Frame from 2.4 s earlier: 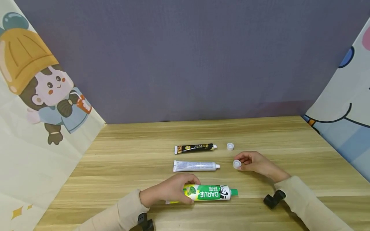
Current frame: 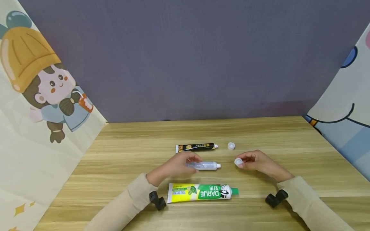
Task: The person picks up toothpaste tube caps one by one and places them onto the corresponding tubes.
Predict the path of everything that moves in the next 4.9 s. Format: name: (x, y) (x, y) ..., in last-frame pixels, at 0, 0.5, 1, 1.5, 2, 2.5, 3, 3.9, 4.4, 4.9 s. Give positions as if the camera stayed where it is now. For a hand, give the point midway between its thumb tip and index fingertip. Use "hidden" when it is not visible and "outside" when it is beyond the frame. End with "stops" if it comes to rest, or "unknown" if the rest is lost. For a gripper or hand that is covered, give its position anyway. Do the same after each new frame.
silver-white toothpaste tube: (197, 166) (197, 166) (197, 165) (197, 166) (197, 167) (196, 164) (195, 153) (198, 145) stops
white toothpaste cap: (238, 162) (239, 162) (238, 162) (238, 162) (238, 161) (235, 156) (232, 147) (228, 141) stops
left hand: (202, 168) (200, 166) (198, 168) (197, 169) (198, 170) (199, 168) (197, 157) (200, 147) stops
right hand: (241, 164) (240, 164) (240, 165) (240, 165) (239, 164) (236, 158) (232, 150) (228, 143) stops

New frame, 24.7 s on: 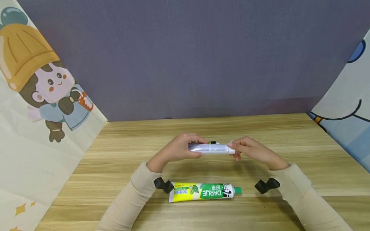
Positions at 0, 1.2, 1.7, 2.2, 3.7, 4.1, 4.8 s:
silver-white toothpaste tube: (204, 148) (200, 155) (200, 158) (200, 160) stops
white toothpaste cap: (232, 150) (223, 154) (222, 157) stops
left hand: (207, 151) (202, 159) (202, 161) (203, 163) (201, 163) (200, 161) (196, 144)
right hand: (234, 152) (239, 141) (239, 142) (237, 141) (234, 146) stops

